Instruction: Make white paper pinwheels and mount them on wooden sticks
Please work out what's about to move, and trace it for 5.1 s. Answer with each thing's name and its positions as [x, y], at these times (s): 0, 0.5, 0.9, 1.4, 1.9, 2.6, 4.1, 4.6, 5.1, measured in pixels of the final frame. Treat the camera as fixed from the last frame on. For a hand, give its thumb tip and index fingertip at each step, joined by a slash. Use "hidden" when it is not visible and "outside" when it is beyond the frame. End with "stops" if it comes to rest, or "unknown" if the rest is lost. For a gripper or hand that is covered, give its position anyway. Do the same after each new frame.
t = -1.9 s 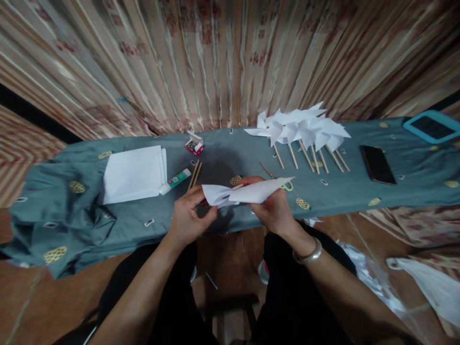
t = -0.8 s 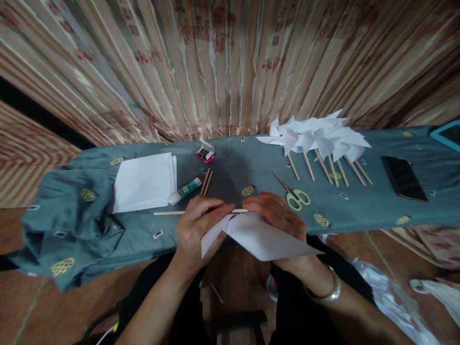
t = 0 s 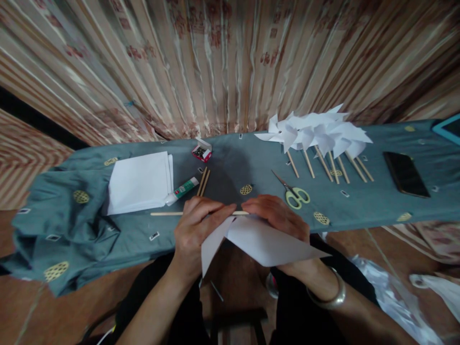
white paper pinwheel on a wooden stick: [241, 235] [240, 236] [240, 245] [239, 244] [237, 251] [220, 198] [233, 147] [226, 143] [248, 155]
left hand: [232, 222]/[239, 208] [230, 225]/[235, 215] [226, 234]/[238, 219] [224, 236]/[236, 221] [225, 245]/[236, 227] [223, 199]/[216, 196] [238, 203]/[231, 193] [234, 201]/[229, 195] [247, 207]/[242, 200]
right hand: [252, 232]/[244, 213] [252, 232]/[241, 213] [256, 239]/[241, 217] [253, 239]/[241, 216] [255, 243]/[239, 221] [246, 200]/[251, 174] [221, 221]/[225, 225] [239, 215]/[239, 202] [270, 180]/[270, 174]

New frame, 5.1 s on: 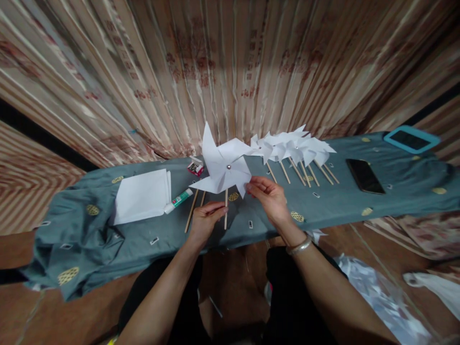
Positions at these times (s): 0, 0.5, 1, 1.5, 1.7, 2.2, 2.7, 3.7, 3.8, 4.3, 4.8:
white paper pinwheel on a wooden stick: [229, 168] [230, 167] [225, 166] [243, 175] [239, 173] [226, 168] [221, 166] [225, 166] [224, 165] [222, 166] [229, 169]
left hand: [230, 208]/[227, 204] [232, 208]/[230, 203] [228, 207]/[225, 202] [235, 215]/[234, 211] [234, 214]/[233, 208] [227, 208]/[227, 202] [226, 207]/[224, 202] [226, 208]/[225, 202] [226, 207]/[225, 202] [226, 207]/[225, 200] [229, 210]/[228, 203]
right hand: [245, 185]/[247, 181] [237, 193]/[242, 193] [253, 190]/[254, 188] [274, 175]/[270, 162] [270, 178]/[266, 166] [252, 191]/[248, 180] [237, 200]/[233, 193] [257, 188]/[253, 175] [254, 191]/[249, 179] [241, 199]/[236, 196] [265, 184]/[263, 170]

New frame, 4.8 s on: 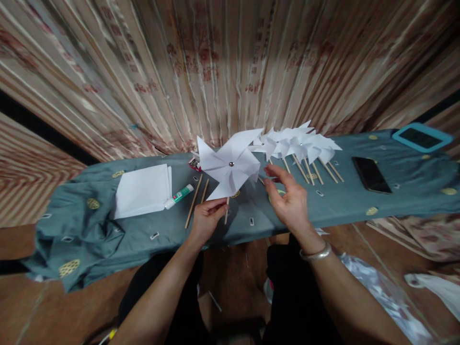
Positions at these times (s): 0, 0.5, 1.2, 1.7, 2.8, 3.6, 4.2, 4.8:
white paper pinwheel on a wooden stick: [231, 165] [232, 164] [228, 162] [228, 162] [233, 165] [227, 162] [216, 157] [247, 127]
left hand: [230, 206]/[228, 200] [230, 206]/[230, 199] [228, 205]/[228, 199] [228, 205]/[228, 199] [229, 208]/[229, 201] [226, 205]/[226, 199] [226, 203]/[224, 196] [221, 202]/[219, 192]
right hand: [267, 181]/[265, 166] [262, 182]/[259, 170] [248, 189]/[251, 180] [239, 192]/[240, 187] [263, 183]/[259, 168] [234, 202]/[228, 195] [221, 221]/[222, 219] [248, 190]/[253, 194]

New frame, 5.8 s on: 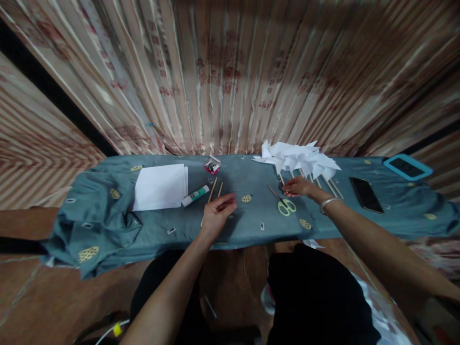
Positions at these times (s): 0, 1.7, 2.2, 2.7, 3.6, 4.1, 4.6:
left hand: [239, 205]/[235, 196] [238, 222]/[243, 217] [253, 255]/[253, 260] [253, 251]/[251, 257] [252, 248]/[251, 254] unknown

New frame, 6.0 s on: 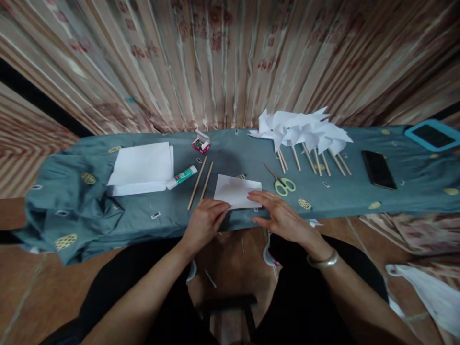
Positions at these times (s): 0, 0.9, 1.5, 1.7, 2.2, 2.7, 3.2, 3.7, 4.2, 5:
square white paper sheet: [237, 192] [228, 191] [227, 192] [226, 192] [228, 192] [231, 193] [231, 194] [231, 194] [236, 191] [233, 190]
left hand: [226, 210]/[232, 208] [230, 224]/[236, 205] [238, 232]/[237, 208] [237, 233]/[237, 209] [231, 231]/[235, 208] [218, 240]/[226, 217] [216, 243]/[222, 220] [219, 228]/[217, 205] [217, 212]/[221, 204] [225, 203]/[220, 188]
right hand: [252, 216]/[246, 200] [236, 182]/[234, 183] [235, 182]/[234, 183] [235, 182]/[234, 182] [234, 195]/[238, 177] [260, 185]/[263, 169] [261, 184]/[259, 170] [246, 193]/[238, 176] [260, 190]/[254, 192] [263, 202]/[251, 190]

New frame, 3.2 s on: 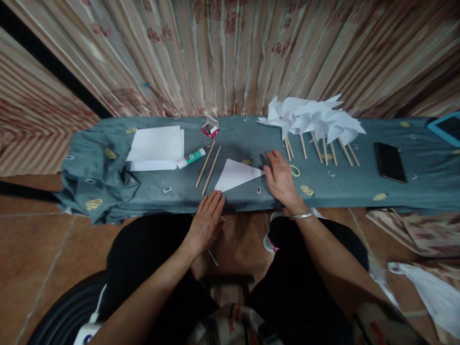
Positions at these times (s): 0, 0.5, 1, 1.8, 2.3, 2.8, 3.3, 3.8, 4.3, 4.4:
square white paper sheet: [235, 175] [235, 175] [240, 172] [237, 171] [241, 175] [245, 185] [249, 181] stops
left hand: [219, 219]/[225, 198] [222, 205]/[221, 182] [221, 191]/[225, 184] [229, 183]/[225, 169] [224, 188]/[231, 174] [227, 191]/[232, 191] [233, 187]/[235, 188] [249, 203]/[258, 186] [251, 208]/[254, 186] [251, 208]/[253, 186]
right hand: [265, 167]/[264, 154] [249, 176]/[243, 160] [262, 171]/[256, 173] [265, 184]/[254, 172] [251, 189]/[243, 187] [258, 200]/[248, 195] [262, 187]/[259, 184] [262, 184]/[262, 177] stops

